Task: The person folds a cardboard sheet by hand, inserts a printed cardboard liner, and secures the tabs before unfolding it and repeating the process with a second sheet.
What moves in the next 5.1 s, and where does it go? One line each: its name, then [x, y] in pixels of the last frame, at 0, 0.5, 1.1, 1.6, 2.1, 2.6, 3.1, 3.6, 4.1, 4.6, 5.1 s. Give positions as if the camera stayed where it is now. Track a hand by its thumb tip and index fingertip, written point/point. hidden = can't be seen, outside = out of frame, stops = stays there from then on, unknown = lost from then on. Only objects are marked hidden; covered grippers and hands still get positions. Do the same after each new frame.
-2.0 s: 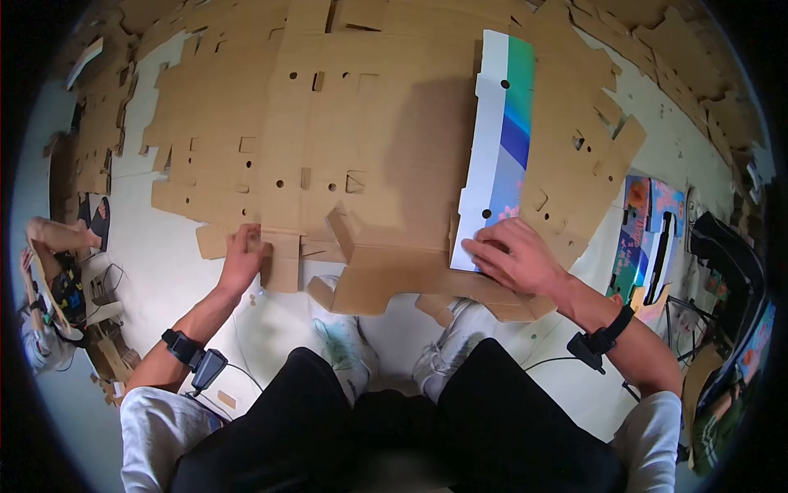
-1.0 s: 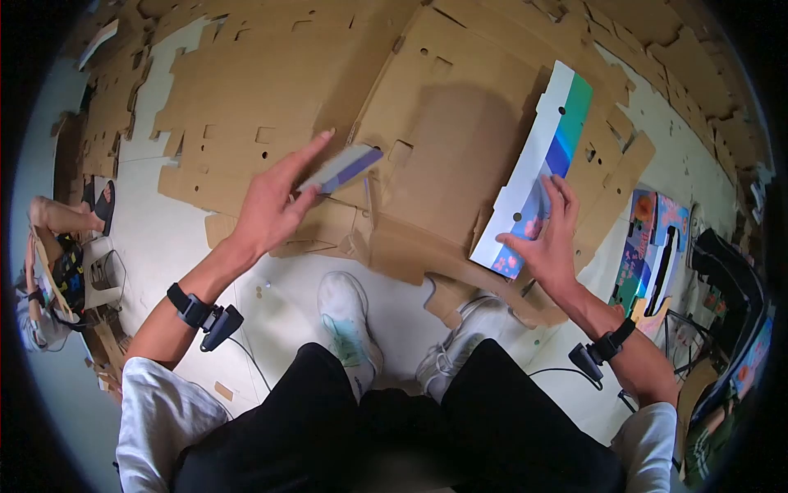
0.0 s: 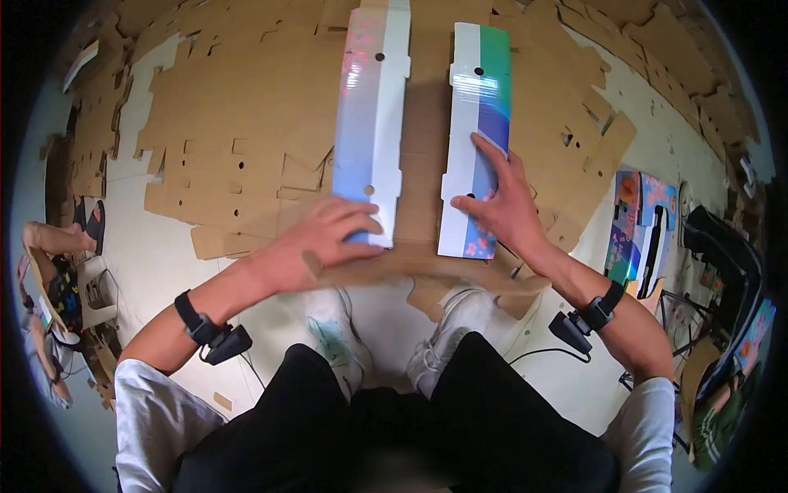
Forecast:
printed cardboard peach box: [422, 148] [427, 138] [444, 149] [448, 153] [443, 155] [433, 171] [435, 172] [440, 181] [436, 188] [435, 176] [421, 182]
left hand: [353, 275]/[381, 244] [354, 213]/[321, 161] [369, 213]/[356, 187] [362, 216]/[368, 174] [363, 225]/[358, 166] [352, 241]/[359, 192] [350, 235]/[347, 212] [366, 226]/[365, 219] [358, 236]/[361, 215] [399, 257]/[405, 243] [391, 276]/[392, 259]
right hand: [461, 203]/[478, 137] [527, 178]/[524, 179] [519, 220]/[521, 204] [521, 221]/[521, 213] [516, 210]/[521, 193] [500, 235]/[497, 232] [501, 238]/[496, 239] [500, 250]/[500, 250] [490, 253]/[491, 251] [464, 258]/[454, 228] [426, 267]/[440, 261]

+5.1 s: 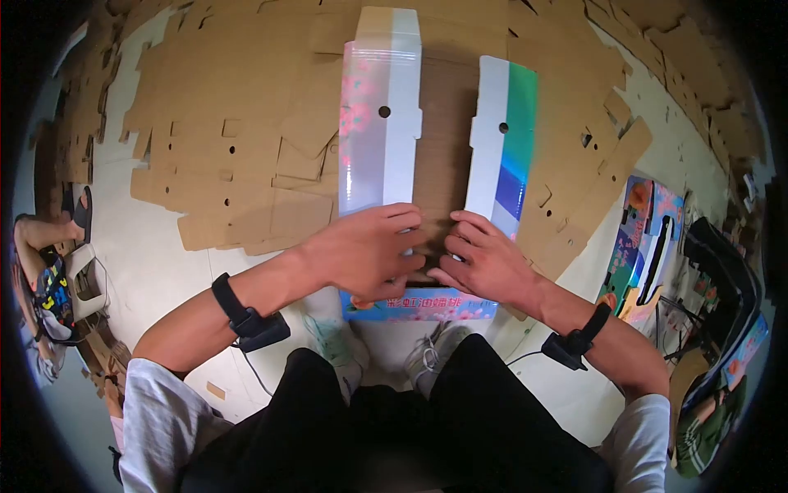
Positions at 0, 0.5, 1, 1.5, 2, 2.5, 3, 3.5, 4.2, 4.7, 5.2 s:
printed cardboard peach box: [437, 179] [437, 175] [440, 185] [431, 183] [425, 190] [421, 196] [417, 195] [417, 193] [418, 195] [419, 199] [411, 217]
left hand: [400, 282]/[401, 264] [397, 249]/[415, 231] [354, 259]/[410, 237] [368, 278]/[413, 258] [369, 282]/[413, 258] [377, 279]/[417, 261] [361, 283]/[408, 249] [359, 286]/[404, 254] [372, 284]/[414, 269] [341, 181]/[311, 123] [342, 117]/[298, 89]
right hand: [437, 272]/[453, 266] [443, 264]/[461, 263] [450, 263]/[462, 259] [448, 273]/[463, 271] [446, 270]/[459, 269] [434, 274]/[441, 273] [403, 290]/[410, 279] [366, 282]/[365, 273] [402, 308]/[404, 284] [508, 194]/[512, 185] [474, 267]/[482, 223]

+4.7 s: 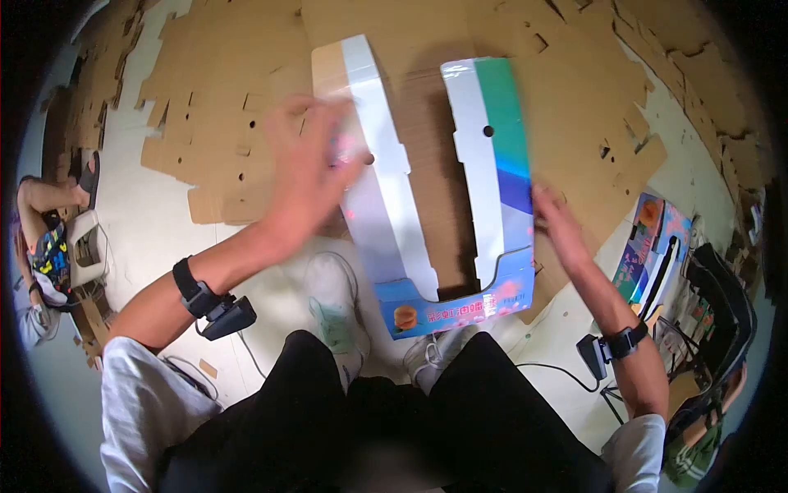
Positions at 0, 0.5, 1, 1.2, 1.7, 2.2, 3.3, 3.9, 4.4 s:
printed cardboard peach box: [437, 191] [432, 208] [449, 221] [458, 232] [458, 225] [462, 230] [464, 239] [459, 247] [461, 244]
left hand: [364, 164]/[341, 102] [373, 99]/[329, 68] [425, 120]/[422, 79] [447, 132]/[442, 113] [345, 61]/[344, 64] [348, 55]/[372, 59] [392, 61]/[413, 72] [404, 103]/[423, 103] [404, 100]/[414, 102]
right hand: [527, 195]/[530, 187] [489, 264]/[498, 221] [518, 256]/[511, 244] [609, 114]/[565, 111] [537, 88]/[530, 101] [546, 83]/[533, 82] [592, 126]/[588, 142] [572, 145]/[554, 141] [586, 146]/[570, 145]

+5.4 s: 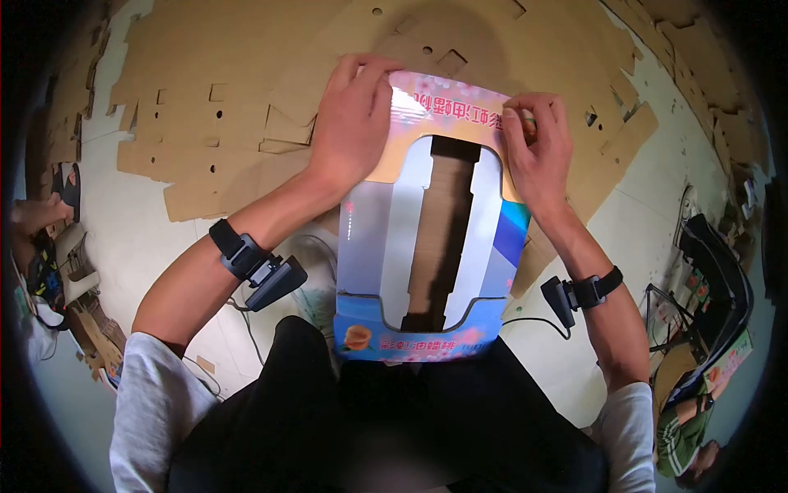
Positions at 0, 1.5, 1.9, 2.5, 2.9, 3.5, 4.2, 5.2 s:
printed cardboard peach box: [437, 219] [602, 215] [660, 248] stops
printed cardboard peach box: [456, 64] [456, 64] [456, 112] [485, 118] [462, 98] [435, 94] [425, 107] [420, 141]
left hand: [388, 81]/[394, 68] [300, 125]/[300, 89] [305, 70]/[304, 76] [248, 142]/[246, 124] [118, 185]/[119, 167] [268, 205]/[271, 161] [293, 222]/[325, 171] [306, 256]/[328, 214]
right hand: [503, 116]/[510, 109] [640, 228]/[642, 222] [579, 278]/[576, 291] [606, 238]/[602, 231] [648, 219]/[641, 211] [542, 218]/[545, 199] [488, 201]/[487, 193] [537, 283]/[527, 247]

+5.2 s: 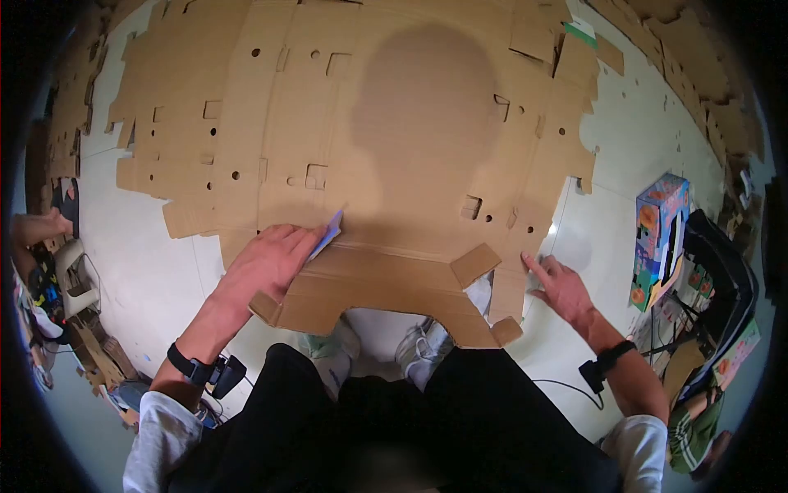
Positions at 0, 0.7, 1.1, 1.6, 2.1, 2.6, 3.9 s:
printed cardboard peach box: [412, 154] [414, 167] [403, 164] [389, 158] [389, 160] [400, 157] [446, 151]
left hand: [301, 273]/[322, 230] [309, 276]/[341, 236] [326, 272]/[356, 233] [246, 246]/[240, 226] [253, 266]/[257, 203] [294, 256]/[300, 247] [352, 226]/[324, 193]
right hand: [537, 292]/[525, 256] [528, 268]/[526, 258] [468, 257]/[469, 240] [456, 242]/[456, 229] [453, 232]/[457, 227] [454, 232]/[463, 230] [496, 171]/[486, 186]

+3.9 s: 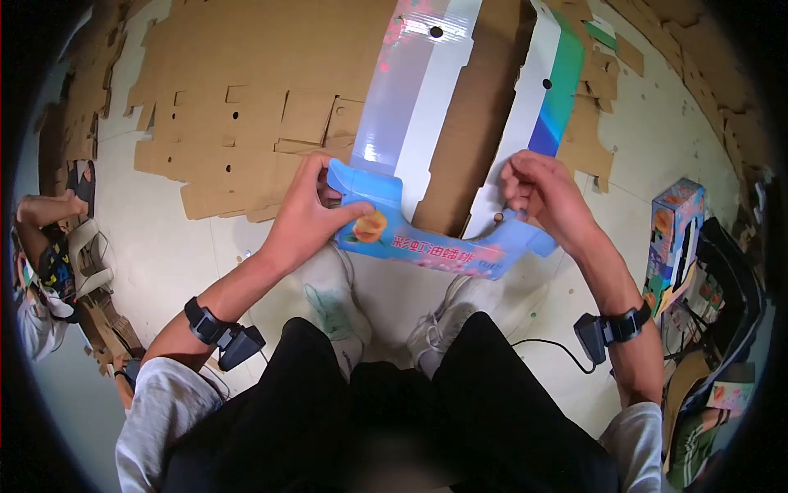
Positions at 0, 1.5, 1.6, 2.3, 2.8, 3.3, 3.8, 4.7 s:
printed cardboard peach box: [465, 142] [480, 141] [482, 140] [438, 195] [439, 204] [445, 210] [445, 200] [448, 199]
left hand: [371, 209]/[344, 177] [373, 213]/[392, 180] [378, 233]/[398, 204] [325, 282]/[332, 271] [443, 88]/[429, 46] [421, 65]/[416, 57] [334, 41]/[344, 41] [378, 31]/[391, 31]
right hand: [515, 162]/[503, 177] [545, 178]/[553, 168] [535, 165]/[542, 155] [513, 243]/[512, 263] [487, 98]/[497, 72] [507, 94]/[513, 97] [555, 83]/[546, 87] [559, 73]/[546, 92]

